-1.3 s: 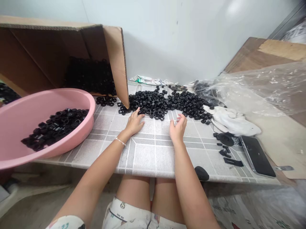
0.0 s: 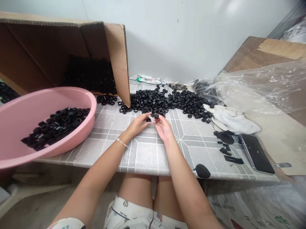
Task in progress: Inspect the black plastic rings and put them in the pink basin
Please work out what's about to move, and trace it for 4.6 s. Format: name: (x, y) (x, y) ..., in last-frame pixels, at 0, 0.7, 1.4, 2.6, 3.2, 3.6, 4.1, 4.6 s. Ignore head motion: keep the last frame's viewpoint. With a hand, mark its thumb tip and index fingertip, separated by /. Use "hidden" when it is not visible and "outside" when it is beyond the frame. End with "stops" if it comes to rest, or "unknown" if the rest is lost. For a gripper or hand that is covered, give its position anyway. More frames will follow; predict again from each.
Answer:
black plastic ring: (149, 120) (151, 120) (150, 120) (155, 120) (151, 122) (152, 121) (152, 117) (153, 116)
left hand: (150, 122)/(152, 113) (150, 122)/(151, 116) (153, 122)/(151, 120) (156, 124)/(154, 123) (153, 120)/(151, 121) (152, 120)/(151, 122) (150, 118)/(152, 116) (150, 118)/(151, 116)
right hand: (158, 115)/(156, 115) (152, 120)/(152, 116) (153, 119)/(155, 121) (158, 119)/(158, 117) (152, 122)/(153, 119) (152, 121)/(153, 121) (160, 115)/(155, 116) (153, 120)/(155, 116)

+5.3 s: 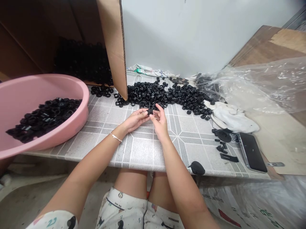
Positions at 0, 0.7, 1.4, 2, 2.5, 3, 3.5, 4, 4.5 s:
black plastic ring: (150, 111) (149, 113) (149, 118) (150, 115) (150, 118) (144, 110) (67, 88) hidden hidden
left hand: (148, 113)/(149, 111) (148, 114)/(147, 115) (151, 115)/(149, 120) (146, 108)/(151, 115) (152, 114)/(149, 120) (151, 112)/(145, 111) (75, 87)/(73, 78) (141, 116)/(144, 114) (143, 117)/(149, 113)
right hand: (151, 114)/(153, 108) (149, 115)/(150, 111) (151, 115)/(150, 121) (154, 114)/(152, 117) (152, 115)/(152, 119) (171, 109)/(159, 115) (163, 111)/(157, 113) (167, 112)/(167, 112) (184, 113)/(185, 112)

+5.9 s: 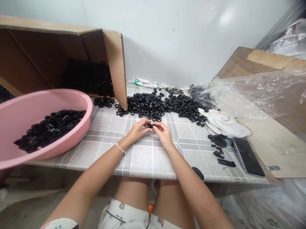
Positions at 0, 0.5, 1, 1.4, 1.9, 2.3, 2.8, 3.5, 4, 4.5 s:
left hand: (152, 129)/(152, 124) (153, 130)/(150, 128) (153, 131)/(150, 128) (153, 132)/(151, 130) (153, 126)/(149, 123) (155, 128)/(151, 125) (154, 128)/(149, 125) (153, 124)/(148, 123) stops
right hand: (153, 127)/(153, 124) (152, 129)/(152, 127) (152, 129)/(151, 127) (152, 128)/(152, 130) (157, 124)/(154, 122) (154, 127)/(155, 124) (154, 128)/(157, 121) (156, 126)/(154, 124) (157, 126)/(155, 122) (159, 124)/(156, 124)

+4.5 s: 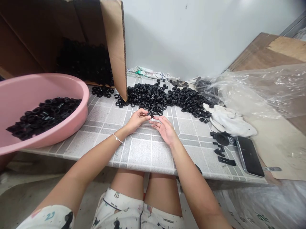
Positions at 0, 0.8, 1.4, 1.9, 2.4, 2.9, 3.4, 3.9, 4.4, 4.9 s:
black plastic ring: (152, 116) (152, 123) (153, 126) (155, 122) (154, 121) (152, 117) (88, 86) hidden hidden hidden
black plastic ring: hidden hidden hidden hidden hidden hidden hidden hidden (142, 111) (149, 122)
left hand: (151, 118)/(147, 115) (154, 122)/(154, 123) (155, 123)/(154, 127) (156, 122)/(156, 123) (157, 125)/(155, 122) (155, 120)/(151, 116) (90, 86)/(92, 80) (131, 101)/(134, 100) (143, 118)/(145, 115) (149, 124)/(154, 122)
right hand: (160, 118)/(157, 117) (154, 123)/(154, 124) (155, 121)/(155, 128) (159, 118)/(155, 125) (157, 119)/(157, 126) (176, 113)/(162, 120) (174, 113)/(161, 121) (166, 115)/(164, 120) (185, 120)/(192, 116) (179, 115)/(179, 109)

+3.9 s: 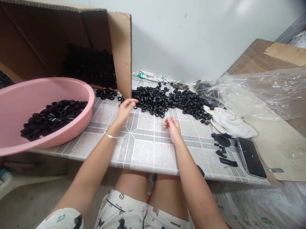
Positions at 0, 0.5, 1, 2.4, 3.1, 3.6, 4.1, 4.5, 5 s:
black plastic ring: hidden (144, 112) (151, 123) stops
left hand: (134, 103)/(137, 102) (146, 119)/(147, 117) (151, 126)/(156, 123) (149, 127)/(150, 123) stops
right hand: (168, 116)/(166, 121) (186, 122)/(193, 118) (181, 116)/(180, 111) (151, 125)/(150, 125) (153, 130)/(149, 121) (153, 130)/(151, 122) (151, 126)/(149, 124) (152, 125)/(150, 123) (154, 128)/(153, 119)

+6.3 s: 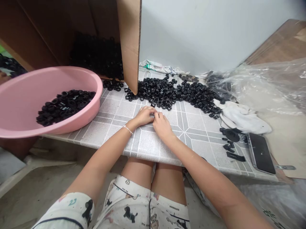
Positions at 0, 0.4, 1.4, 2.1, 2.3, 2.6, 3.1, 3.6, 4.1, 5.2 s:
black plastic ring: (154, 114) (157, 115) (156, 117) (158, 114) (159, 112) (159, 111) (163, 111) (164, 113) (95, 73) hidden
left hand: (154, 118)/(157, 116) (155, 120)/(156, 116) (156, 120)/(157, 116) (158, 117)/(161, 112) (159, 114)/(161, 111) (160, 113)/(160, 113) (165, 113)/(162, 111) (164, 118)/(167, 117) (98, 75)/(100, 71) (153, 113)/(156, 114)
right hand: (155, 122)/(149, 117) (163, 122)/(159, 118) (164, 122)/(158, 117) (159, 116)/(159, 114) (160, 113)/(162, 113) (159, 115)/(160, 117) (165, 111)/(163, 116) (168, 110)/(165, 117) (171, 108)/(166, 113) (170, 110)/(168, 111)

